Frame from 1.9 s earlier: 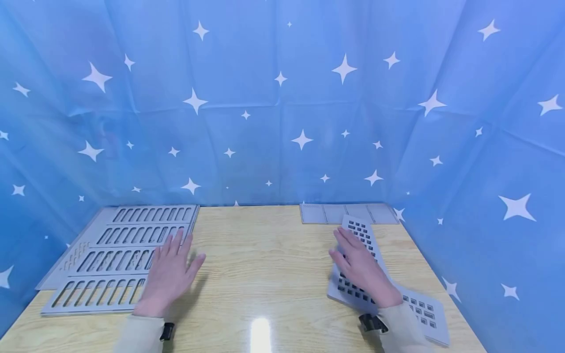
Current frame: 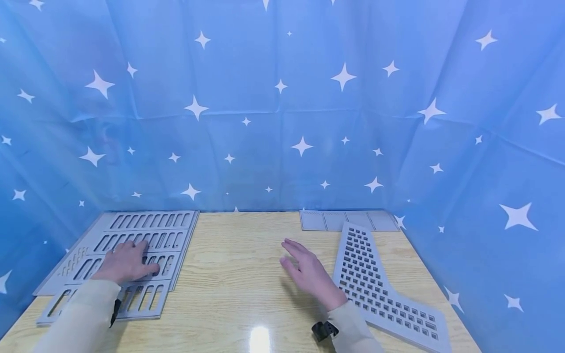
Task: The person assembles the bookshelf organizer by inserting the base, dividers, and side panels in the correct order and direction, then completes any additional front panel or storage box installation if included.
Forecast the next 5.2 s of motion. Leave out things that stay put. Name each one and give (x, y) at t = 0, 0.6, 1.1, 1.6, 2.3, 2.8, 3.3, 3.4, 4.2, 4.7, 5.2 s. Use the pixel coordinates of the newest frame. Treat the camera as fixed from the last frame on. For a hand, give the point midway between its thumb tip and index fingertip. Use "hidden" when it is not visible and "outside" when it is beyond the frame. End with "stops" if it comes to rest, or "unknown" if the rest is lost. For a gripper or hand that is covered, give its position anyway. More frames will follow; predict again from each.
gray slotted base panel: (124, 259) (150, 259) (188, 261) (220, 263) (231, 270) (231, 271) (231, 271) (231, 272) (243, 282) (246, 287) (247, 289)
gray perforated L-shaped divider: (366, 281) (366, 281) (366, 281) (366, 281) (366, 281) (366, 281) (365, 281) (365, 281) (369, 264) (347, 228) (321, 217)
left hand: (157, 254) (181, 252) (218, 254) (246, 259) (260, 268) (223, 249) (220, 249) (221, 250) (230, 258) (232, 262) (231, 256)
right hand: (289, 251) (292, 250) (298, 249) (302, 248) (309, 247) (363, 256) (385, 281) (386, 282) (387, 266) (366, 234) (342, 220)

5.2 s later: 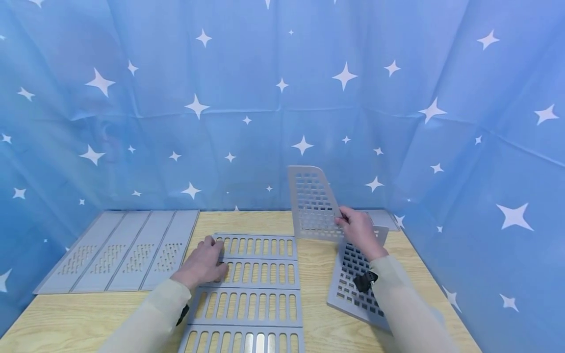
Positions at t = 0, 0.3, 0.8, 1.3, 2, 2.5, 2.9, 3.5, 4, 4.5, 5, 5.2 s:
gray slotted base panel: (248, 288) (249, 288) (250, 288) (251, 290) (255, 290) (253, 291) (254, 287) (259, 287) (260, 284) (255, 281) (255, 273) (255, 273)
gray perforated L-shaped divider: (322, 217) (321, 215) (321, 215) (319, 217) (295, 215) (292, 219) (282, 210) (262, 206) (252, 206) (249, 205) (245, 198) (245, 198)
gray perforated L-shaped divider: (362, 281) (362, 281) (362, 281) (362, 281) (362, 281) (362, 281) (362, 281) (362, 281) (362, 281) (362, 281) (362, 281) (370, 291)
right hand: (343, 219) (343, 220) (343, 220) (339, 222) (314, 220) (344, 235) (333, 230) (312, 228) (302, 225) (309, 219) (376, 267) (381, 274)

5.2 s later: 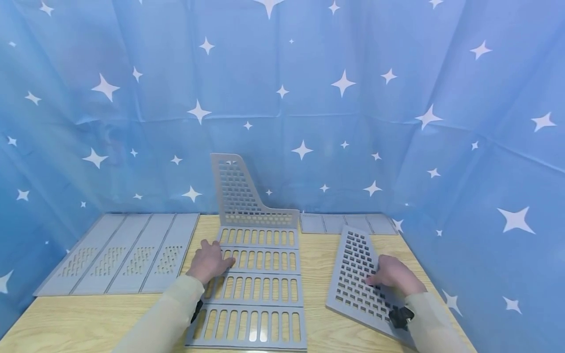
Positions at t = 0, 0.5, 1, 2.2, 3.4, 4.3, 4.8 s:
gray perforated L-shaped divider: (364, 283) (361, 262) (329, 227) (310, 226) (290, 225) (271, 227) (247, 224)
left hand: (230, 253) (233, 267) (232, 268) (232, 267) (237, 265) (235, 266) (234, 261)
right hand: (379, 277) (377, 244) (345, 220) (326, 217) (340, 240) (328, 246) (305, 243)

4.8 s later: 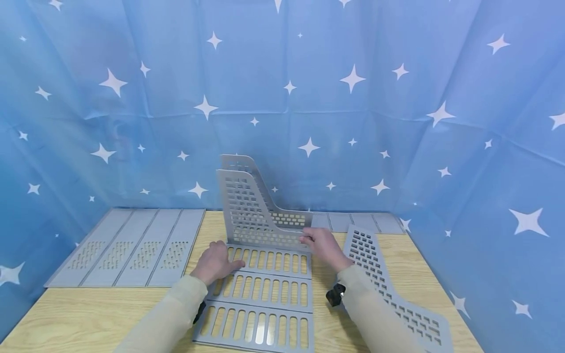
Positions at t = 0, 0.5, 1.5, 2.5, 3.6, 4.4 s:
gray perforated L-shaped divider: (253, 222) (252, 222) (250, 199) stops
gray perforated L-shaped divider: (373, 277) (373, 277) (370, 283) (349, 243) (329, 244) (305, 244)
left hand: (240, 258) (239, 255) (233, 264) (232, 263) (233, 263) (230, 274)
right hand: (311, 242) (307, 238) (382, 272) (363, 233) (342, 239) (330, 249)

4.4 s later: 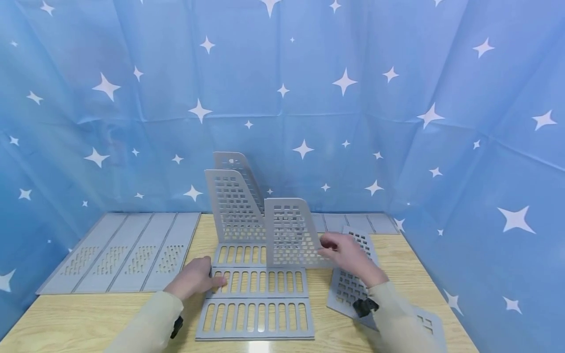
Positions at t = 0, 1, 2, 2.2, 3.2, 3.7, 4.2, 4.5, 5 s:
gray perforated L-shaped divider: (298, 245) (258, 243) (241, 244) (240, 245) (235, 235) stops
gray perforated L-shaped divider: (359, 285) (359, 285) (359, 285) (359, 285) (359, 285) (364, 281) (361, 274) stops
right hand: (324, 250) (320, 258) (299, 257) (297, 257) unknown

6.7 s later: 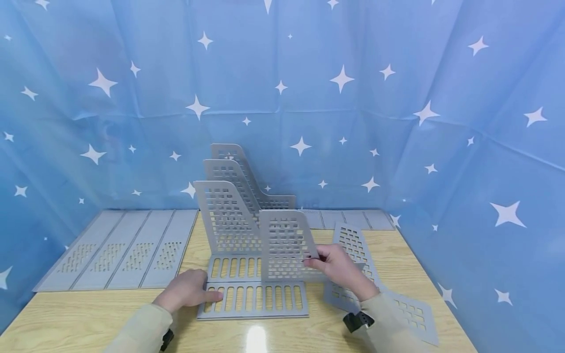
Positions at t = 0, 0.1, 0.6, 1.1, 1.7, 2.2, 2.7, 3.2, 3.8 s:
gray perforated L-shaped divider: (294, 258) (288, 257) (288, 255) (263, 255) (239, 256) (232, 256) stops
gray perforated L-shaped divider: (365, 274) (365, 274) (365, 274) (365, 274) (365, 274) (365, 274) (360, 279) (354, 271) (349, 271)
right hand: (313, 265) (309, 265) (357, 269) (340, 273) (316, 274) (318, 268) (369, 273) (363, 258) (356, 270)

